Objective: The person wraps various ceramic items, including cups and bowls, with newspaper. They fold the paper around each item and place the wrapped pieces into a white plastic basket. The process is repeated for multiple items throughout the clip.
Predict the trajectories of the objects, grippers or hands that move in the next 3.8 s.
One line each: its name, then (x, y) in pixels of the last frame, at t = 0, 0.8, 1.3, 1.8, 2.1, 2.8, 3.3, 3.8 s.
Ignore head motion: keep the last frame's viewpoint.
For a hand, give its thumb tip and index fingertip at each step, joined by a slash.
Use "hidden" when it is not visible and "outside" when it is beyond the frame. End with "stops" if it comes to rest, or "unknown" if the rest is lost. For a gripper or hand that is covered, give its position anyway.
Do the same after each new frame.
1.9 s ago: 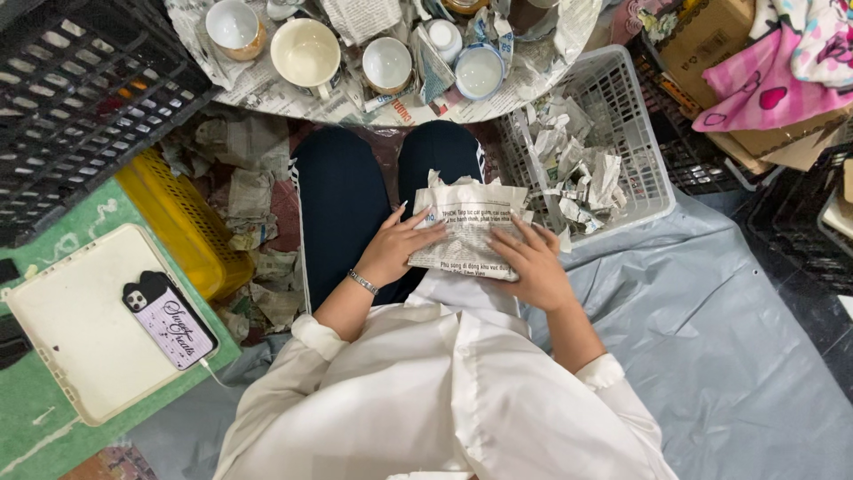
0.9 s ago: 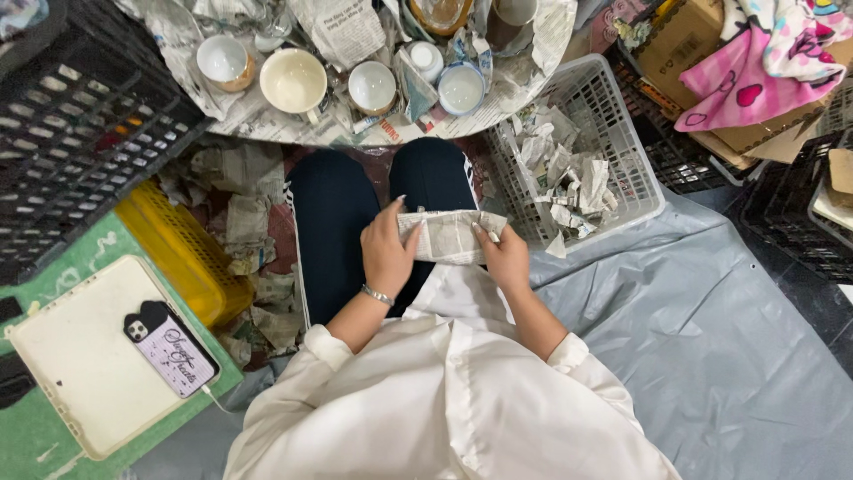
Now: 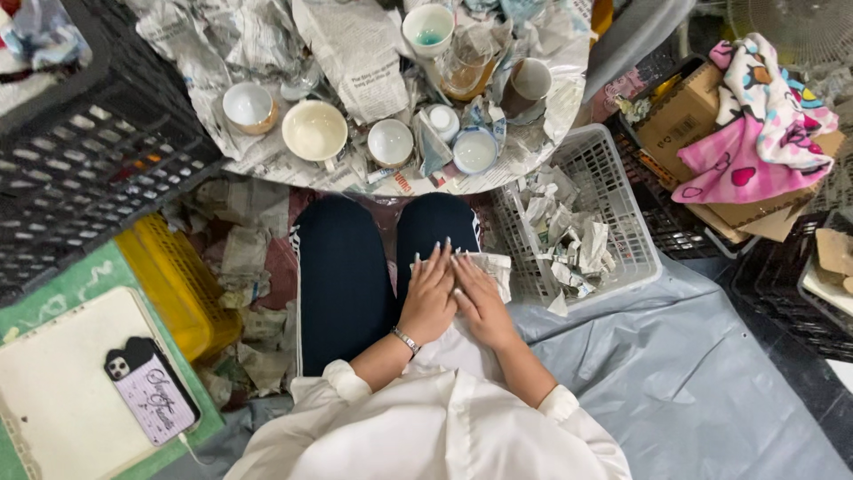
newspaper sheet with black print: (477, 275) (467, 267) (468, 256) (465, 266) (469, 255) (442, 266) (447, 272) (454, 256)
left hand: (456, 287)/(452, 251) (452, 273)/(421, 233) (452, 278)/(424, 239) (451, 297)/(459, 260) (464, 303)/(442, 240) (430, 266)/(431, 243) (432, 265)/(438, 254) (449, 278)/(432, 232)
right hand: (459, 291)/(456, 261) (500, 276)/(508, 255) (470, 289)/(470, 290) (483, 295)/(475, 279) (483, 283)/(482, 275) (456, 277)/(462, 251) (463, 277)/(459, 260) (472, 258)/(469, 249)

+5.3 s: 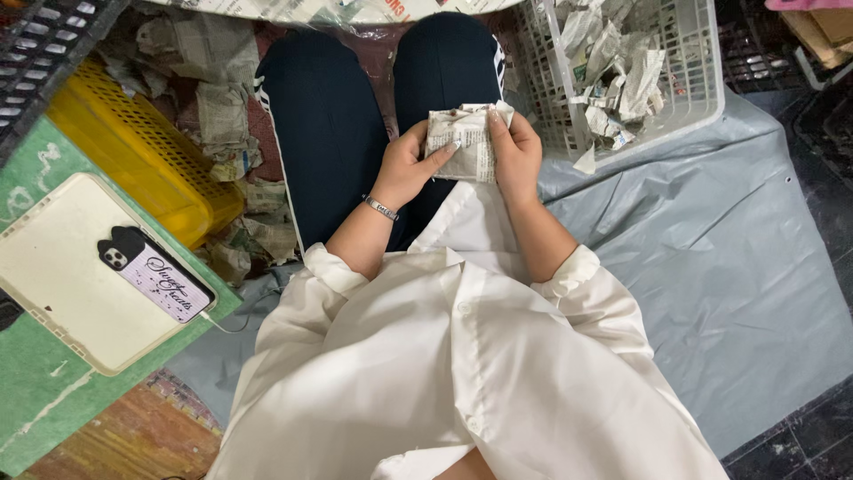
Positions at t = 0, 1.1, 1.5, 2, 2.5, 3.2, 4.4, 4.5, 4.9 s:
newspaper sheet with black print: (465, 141) (466, 142) (466, 144) (468, 145) (466, 146) (463, 145) outside outside hidden
left hand: (453, 147)/(451, 127) (454, 148)/(452, 129) (453, 147)/(450, 130) (439, 134)/(446, 127) (438, 136)/(445, 128) (438, 136)/(445, 130) outside outside outside
right hand: (495, 117)/(485, 115) (496, 118)/(487, 114) (497, 119)/(488, 115) (499, 120)/(490, 114) (498, 122)/(489, 116) (495, 122)/(487, 116) outside outside outside

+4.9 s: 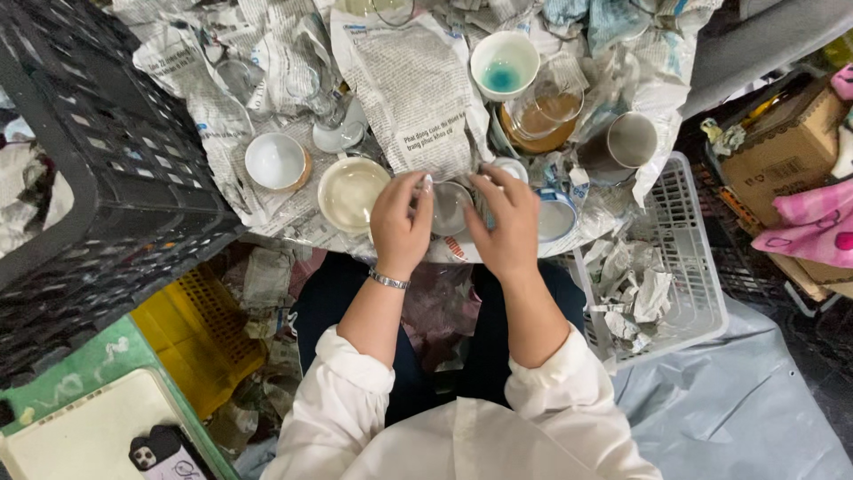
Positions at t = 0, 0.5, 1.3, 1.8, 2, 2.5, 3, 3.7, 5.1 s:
newspaper sheet with blue headline: (411, 93) (402, 96) (419, 101) (374, 102) (394, 95) (431, 177) (408, 264) (440, 254) (418, 274)
left hand: (427, 186)/(428, 175) (419, 180)/(417, 167) (415, 185)/(426, 189) (409, 181)/(427, 198) (433, 192)/(436, 196) (446, 308)/(445, 296) (462, 336)/(459, 322) (437, 307)/(426, 280) (428, 301)/(429, 293)
right hand: (469, 203)/(477, 172) (434, 203)/(447, 151) (434, 216)/(430, 198) (473, 178)/(522, 142) (434, 220)/(473, 151) (463, 277)/(467, 256) (453, 294)/(453, 272) (456, 284)/(452, 273) (454, 290)/(466, 251)

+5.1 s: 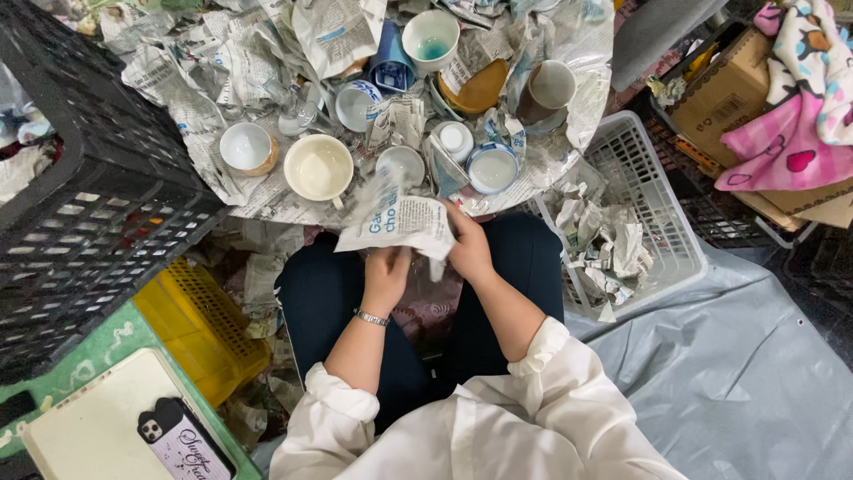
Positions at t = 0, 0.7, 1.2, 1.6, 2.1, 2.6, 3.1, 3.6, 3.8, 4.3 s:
newspaper sheet with blue headline: (397, 221) (412, 210) (413, 198) (417, 193) (407, 188) (379, 235) (373, 230) (412, 204) (382, 225) (399, 234)
left hand: (409, 245)/(410, 242) (427, 249)/(422, 241) (406, 237)/(407, 236) (399, 236)/(398, 244) (396, 235)/(401, 240) (406, 243)/(406, 217) (408, 249)/(396, 228) (415, 241)/(411, 227) (416, 250)/(409, 230) (431, 263)/(424, 251)
right hand: (430, 234)/(436, 199) (445, 220)/(445, 202) (443, 224)/(442, 205) (445, 227)/(446, 204) (447, 222)/(443, 209) (421, 245)/(414, 222) (428, 249)/(418, 222) (442, 222)/(432, 221) (425, 244)/(417, 234) (419, 247)/(417, 209)

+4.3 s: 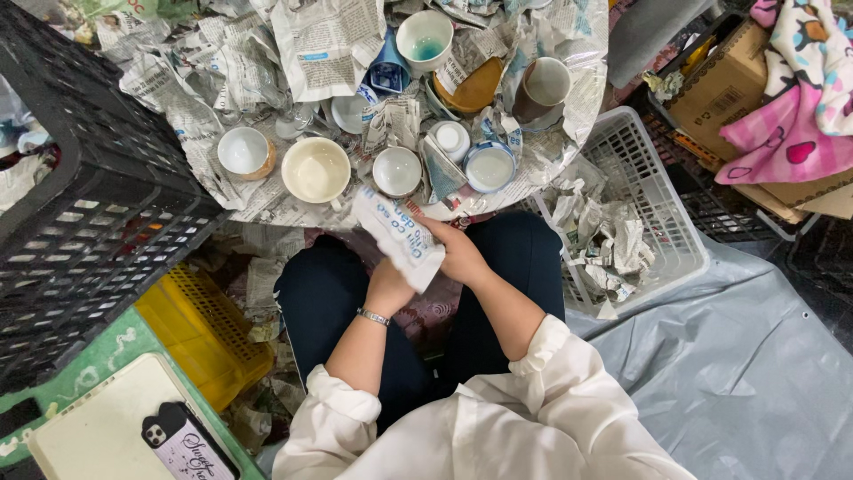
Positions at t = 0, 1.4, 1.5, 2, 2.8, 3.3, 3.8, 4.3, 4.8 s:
newspaper sheet with blue headline: (397, 237) (390, 267) stops
left hand: (430, 266)/(423, 254) (438, 294)/(431, 267) stops
right hand: (418, 250)/(414, 212) (419, 267)/(410, 244) stops

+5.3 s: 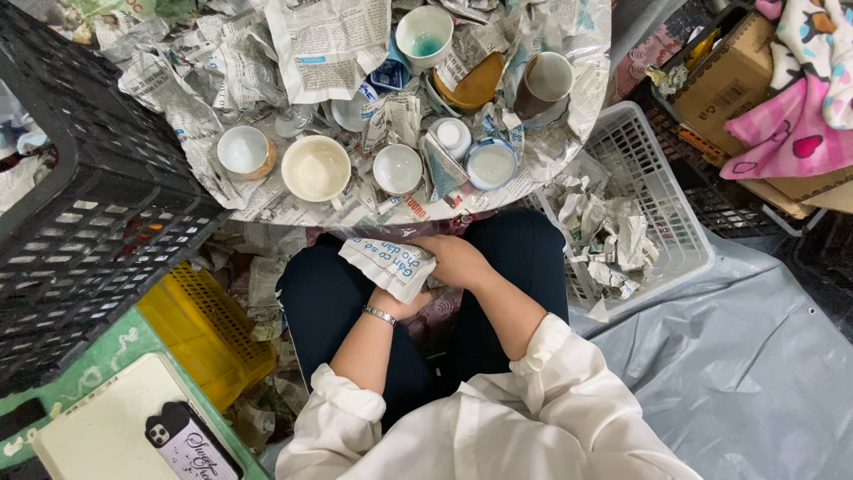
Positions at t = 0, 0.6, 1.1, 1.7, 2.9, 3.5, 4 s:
newspaper sheet with blue headline: (392, 265) (393, 263) (390, 266) (389, 265) (413, 203) (384, 228) (402, 210)
left hand: (443, 292)/(435, 260) (437, 293)/(433, 259) (437, 293)/(435, 261) (435, 296)/(434, 261) (419, 250)/(418, 250) (425, 253)/(424, 245) (417, 252)/(414, 258)
right hand: (420, 262)/(411, 241) (419, 263)/(411, 240) (419, 263)/(410, 242) (419, 263)/(410, 242) (436, 234)/(431, 214) (429, 245)/(417, 227) (444, 225)/(433, 227)

